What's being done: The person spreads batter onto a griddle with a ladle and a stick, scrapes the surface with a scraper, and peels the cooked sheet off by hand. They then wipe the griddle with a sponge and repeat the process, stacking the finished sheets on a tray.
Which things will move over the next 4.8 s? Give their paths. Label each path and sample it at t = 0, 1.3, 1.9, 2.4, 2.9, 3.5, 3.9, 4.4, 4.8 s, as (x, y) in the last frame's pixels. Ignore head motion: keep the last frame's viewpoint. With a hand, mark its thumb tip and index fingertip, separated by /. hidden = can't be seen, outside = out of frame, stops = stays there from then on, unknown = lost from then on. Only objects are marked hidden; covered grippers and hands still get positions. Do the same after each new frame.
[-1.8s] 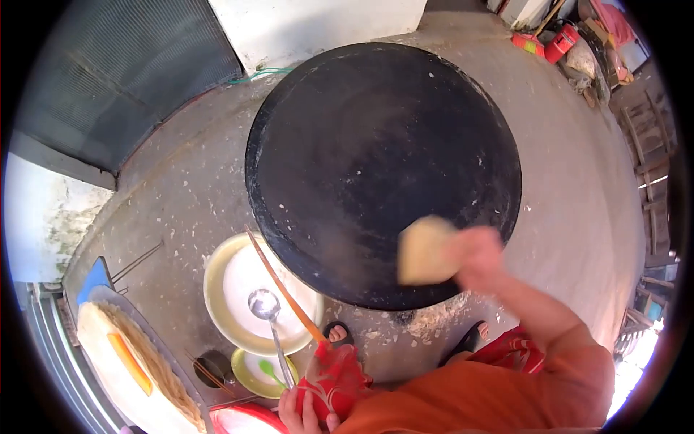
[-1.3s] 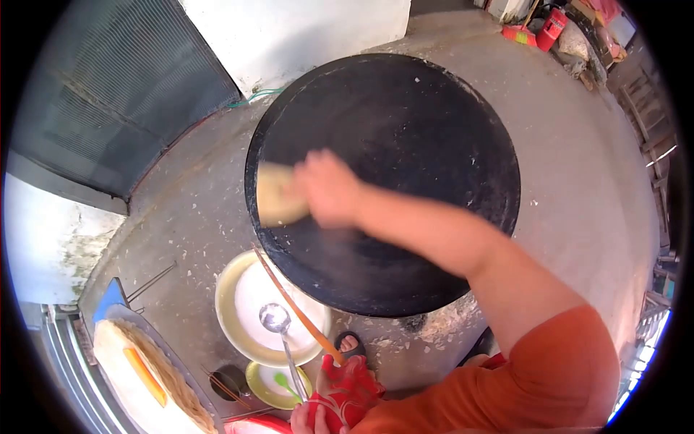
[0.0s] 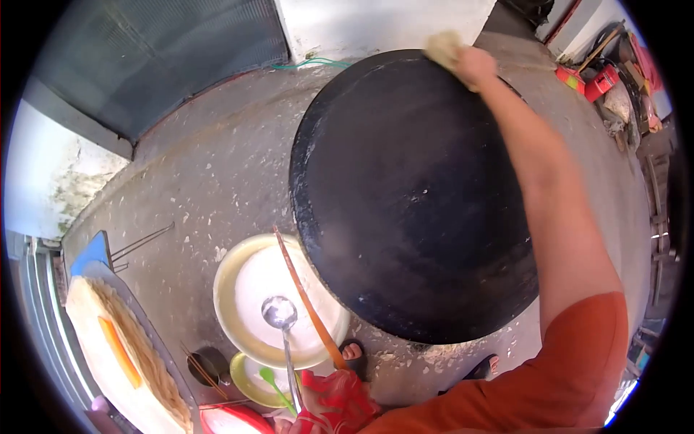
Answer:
yellow wiping sponge pad: (446, 50) (449, 324) (449, 334) stops
long flat wooden spreading stick: (308, 303) (308, 303) (319, 296) (548, 274) (515, 178) (538, 197) (411, 331) (516, 263) (304, 393)
left hand: outside/(313, 425) outside outside outside outside outside outside outside/(276, 426) (302, 404)/(281, 399)
right hand: (457, 63)/(461, 61) (443, 352)/(452, 338) (365, 377)/(367, 362) (541, 354)/(549, 336) (560, 267)/(564, 240) (561, 301)/(563, 280) (483, 379)/(479, 362) (499, 357)/(509, 338) outside

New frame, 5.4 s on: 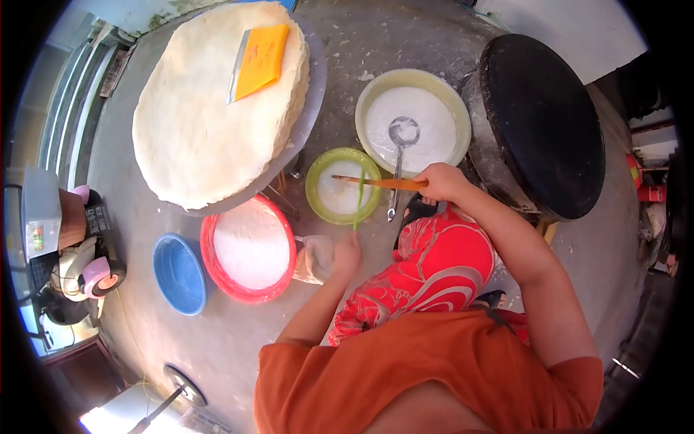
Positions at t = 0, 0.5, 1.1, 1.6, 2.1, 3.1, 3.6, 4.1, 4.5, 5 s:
long flat wooden spreading stick: (387, 182) (384, 176) (391, 183) (385, 185) (389, 174) (511, 201) (517, 205) (531, 203) stops
metal ladle: (399, 162) (399, 162) (399, 162) (399, 162) (399, 162) (403, 156) (405, 133) (405, 171) (420, 131) (405, 138)
green plastic spoon: (359, 197) (354, 191) (341, 193) (347, 192) (354, 192) (484, 236) stops
left hand: (353, 232)/(352, 236) (348, 228)/(348, 230) (348, 227)/(349, 228) (351, 225)/(353, 230) (353, 228)/(352, 235) (396, 161)/(407, 170) (380, 150)/(375, 146) (397, 178)/(399, 186) (411, 158)/(406, 163) (396, 160)/(389, 162)
right hand: (427, 190)/(418, 187) (425, 189)/(411, 179) (428, 185)/(412, 182) (420, 183)/(412, 188) (433, 190)/(419, 180) (539, 269)/(537, 254) (540, 277)/(542, 259) (548, 285)/(554, 264) (549, 281)/(554, 263) unknown

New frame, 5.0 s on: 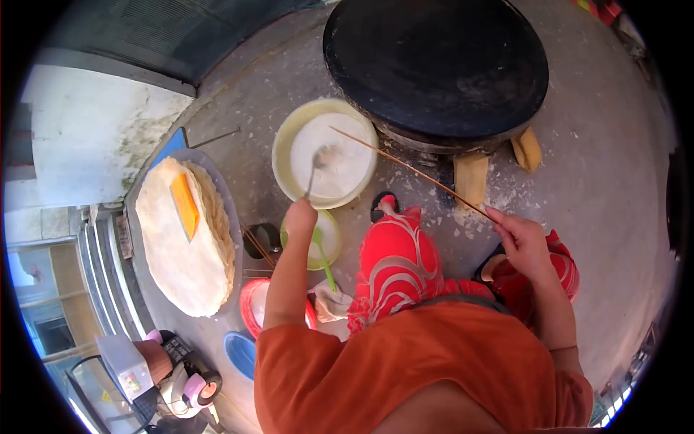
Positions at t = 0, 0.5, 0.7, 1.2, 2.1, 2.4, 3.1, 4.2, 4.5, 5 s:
metal ladle: (311, 179) (336, 189) (317, 161) (335, 186) (330, 192) (334, 186) (324, 186) (329, 165) (308, 189) (318, 180)
left hand: (311, 204)/(310, 207) (328, 212)/(329, 219) (322, 192)/(324, 197) (323, 207)/(323, 213) (317, 214)/(317, 216) (326, 208)/(325, 211) (320, 214)/(321, 215) (331, 197)/(331, 198) (312, 218)/(313, 219) (317, 210)/(318, 213)

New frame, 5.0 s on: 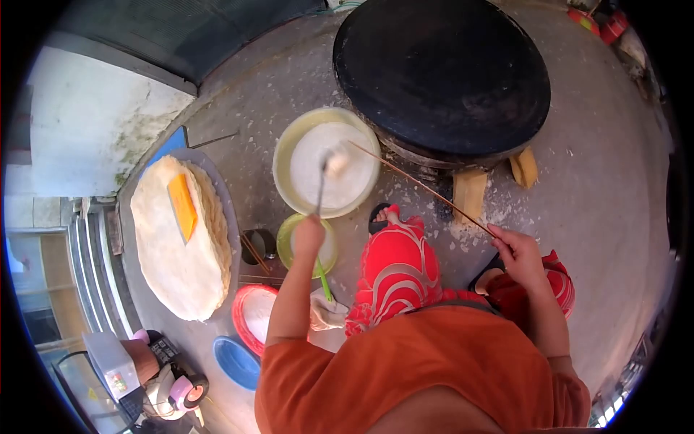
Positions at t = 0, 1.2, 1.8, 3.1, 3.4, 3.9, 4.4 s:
long flat wooden spreading stick: (426, 188) (423, 187) (421, 185) (443, 180) (438, 177) (445, 122) (424, 80)
metal ladle: (321, 189) (326, 182) (344, 197) (327, 210) (296, 213) (294, 103) (358, 80)
left hand: (318, 218)/(319, 222) (324, 212)/(322, 217) (338, 213)/(344, 221) (325, 228)/(332, 227) (293, 241)/(304, 236) (289, 141)/(310, 130) (366, 96)/(370, 94)
right hand: (498, 245)/(491, 229) (497, 243)/(491, 228) (496, 243)/(490, 227) (495, 250)/(496, 244) (491, 240)/(491, 235) (496, 189)/(495, 163) (477, 129)/(468, 103)

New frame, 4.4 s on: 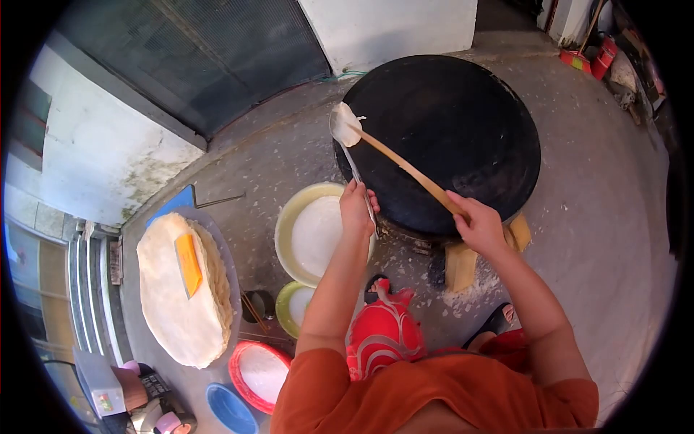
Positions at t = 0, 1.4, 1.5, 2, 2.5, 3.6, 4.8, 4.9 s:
long flat wooden spreading stick: (412, 171) (384, 150) (390, 133) (389, 140) (407, 115) (409, 107) (478, 93) (472, 105)
metal ladle: (354, 167) (314, 151) (311, 175) (330, 256) (332, 253) stops
left hand: (360, 183)/(364, 181) (311, 184)/(328, 164) (310, 210)/(324, 190) (329, 276)/(336, 266) (332, 275)/(339, 264) stops
right hand: (461, 216)/(453, 192) (432, 179)/(419, 163) (433, 172)/(420, 156) (439, 168)/(428, 150) (432, 150)/(426, 133) (439, 143)/(436, 122) (487, 145)/(492, 123) (478, 149)/(484, 125)

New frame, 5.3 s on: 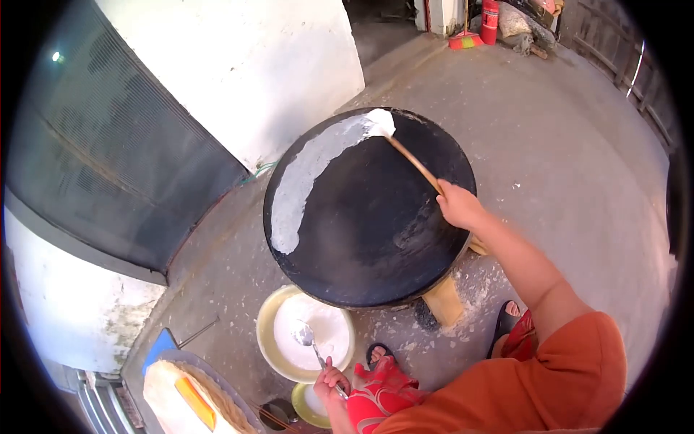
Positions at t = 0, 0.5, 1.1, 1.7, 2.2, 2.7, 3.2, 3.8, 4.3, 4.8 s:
long flat wooden spreading stick: (413, 161) (408, 141) (387, 159) (369, 178) (361, 196) (361, 218) (356, 243) (358, 275) (334, 301) (331, 312)
metal ladle: (318, 354) (299, 367) (305, 365) (306, 368) (306, 369) (305, 371) (302, 376) (300, 382) (297, 386) (294, 389)
left hand: (325, 368)/(329, 358) (307, 383)/(310, 371) (315, 391)/(322, 375) (316, 391)/(325, 377) (316, 391)/(324, 377) (315, 393)/(323, 379) (313, 396)/(321, 383) (309, 399)/(319, 388) (308, 404)/(317, 394) (308, 408)/(317, 397)
right hand: (443, 193)/(440, 175) (440, 155)/(430, 148) (422, 171)/(415, 166) (405, 190)/(397, 184) (402, 204)/(395, 198) (404, 228)/(396, 221) (402, 250)/(394, 242) (411, 286)/(404, 279) (369, 330)/(361, 309) (354, 351)/(347, 323)

